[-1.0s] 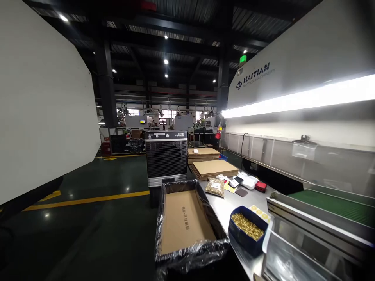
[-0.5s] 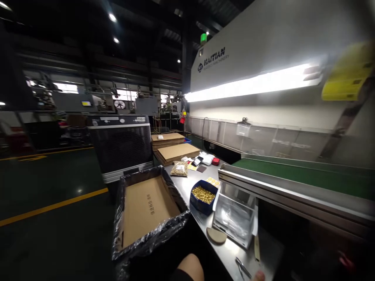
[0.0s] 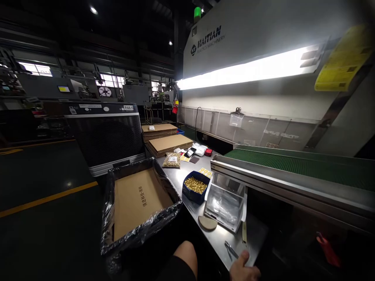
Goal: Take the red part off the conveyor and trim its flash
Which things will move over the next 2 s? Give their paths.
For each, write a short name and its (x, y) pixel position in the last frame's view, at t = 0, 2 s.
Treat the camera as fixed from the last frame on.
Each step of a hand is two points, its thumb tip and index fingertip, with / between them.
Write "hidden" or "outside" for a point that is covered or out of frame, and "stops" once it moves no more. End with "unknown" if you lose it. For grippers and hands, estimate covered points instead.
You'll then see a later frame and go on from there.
left hand: (283, 274)/(285, 272) (200, 185)/(198, 182)
right hand: (238, 249)/(244, 255) (243, 246)/(250, 270)

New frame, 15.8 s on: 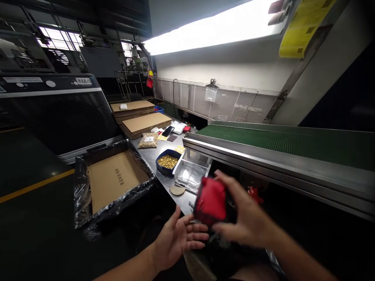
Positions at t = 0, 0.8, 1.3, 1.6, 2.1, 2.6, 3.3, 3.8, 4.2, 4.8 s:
red and black plastic housing: (211, 201) (131, 199) (144, 205) (144, 207) (142, 209) (143, 208) (148, 205) (145, 202) (138, 204) (136, 203)
beige half-round scraper: (177, 190) (168, 196) (155, 211) (154, 213) (152, 215) (155, 206) (165, 207) (179, 191) (174, 186) (169, 184)
left hand: (183, 208)/(201, 216) (119, 191)/(142, 193) (137, 193)/(153, 191) (138, 193)/(156, 195) (134, 196)/(152, 191) (138, 198)/(152, 193) (138, 192)/(154, 187) (134, 191)/(150, 186) (127, 193)/(146, 186) (133, 202)/(148, 191)
right hand: (221, 217)/(225, 171) (172, 198)/(170, 198) (151, 214)/(153, 211) (139, 243)/(136, 231) (148, 216)/(148, 209) (151, 215)/(148, 209) (159, 209)/(161, 207) (176, 190)/(181, 190) (177, 189)/(177, 190) (166, 190)/(166, 190)

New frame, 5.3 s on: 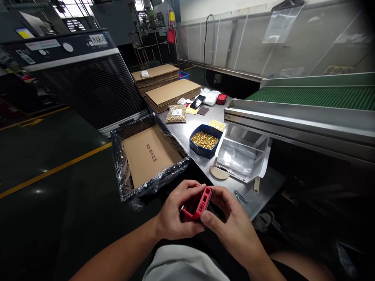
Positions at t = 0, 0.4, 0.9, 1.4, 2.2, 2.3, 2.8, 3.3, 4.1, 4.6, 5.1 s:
red and black plastic housing: (196, 205) (196, 214) (201, 221) (198, 220) (203, 227) (204, 228) (206, 231) (209, 234) stops
metal nail clipper: (240, 197) (240, 197) (244, 196) (247, 196) (247, 213) (248, 216) (242, 219) (241, 224) stops
left hand: (205, 226)/(207, 186) (207, 242)/(208, 192) (208, 255)/(209, 197) (201, 236)/(207, 195) (197, 242)/(213, 202) (196, 242)/(214, 203) (198, 245)/(218, 208) (199, 247)/(221, 210) (198, 246)/(220, 211) (198, 247)/(222, 212) (197, 248)/(224, 210)
right hand: (203, 210)/(206, 191) (212, 203)/(208, 200) (232, 189)/(232, 190) (240, 196)/(241, 193) (246, 211)/(241, 206) (256, 211)/(240, 211) (243, 226)/(245, 210) (241, 230)/(241, 220) (241, 231)/(241, 221) (241, 230)/(242, 221) (243, 236)/(243, 220)

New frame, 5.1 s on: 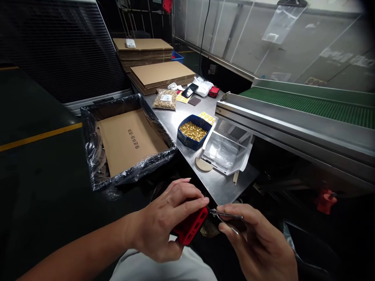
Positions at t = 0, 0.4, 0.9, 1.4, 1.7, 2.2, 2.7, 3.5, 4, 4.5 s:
red and black plastic housing: (193, 225) (193, 224) (193, 224) (186, 221) (183, 210) (184, 214) (176, 230) (169, 235) (178, 229) (178, 233)
metal nail clipper: (226, 215) (225, 215) (229, 215) (229, 190) (228, 201) (225, 198) (229, 202) (220, 207) (182, 213) (181, 215)
left hand: (178, 238)/(209, 203) (180, 235)/(210, 202) (180, 237)/(210, 202) (187, 240)/(201, 197) (195, 245)/(196, 183) (203, 223)/(196, 189) (189, 231)/(187, 205) (176, 194)/(188, 210) (171, 184)/(190, 197) (174, 185)/(192, 201)
right hand: (225, 226)/(227, 212) (225, 225)/(225, 212) (229, 223)/(231, 211) (225, 196)/(232, 189) (224, 200)/(229, 196) (223, 199)/(227, 196) (228, 203)/(231, 202) (220, 211)/(222, 206) (182, 218)/(180, 218) (181, 220)/(179, 223)

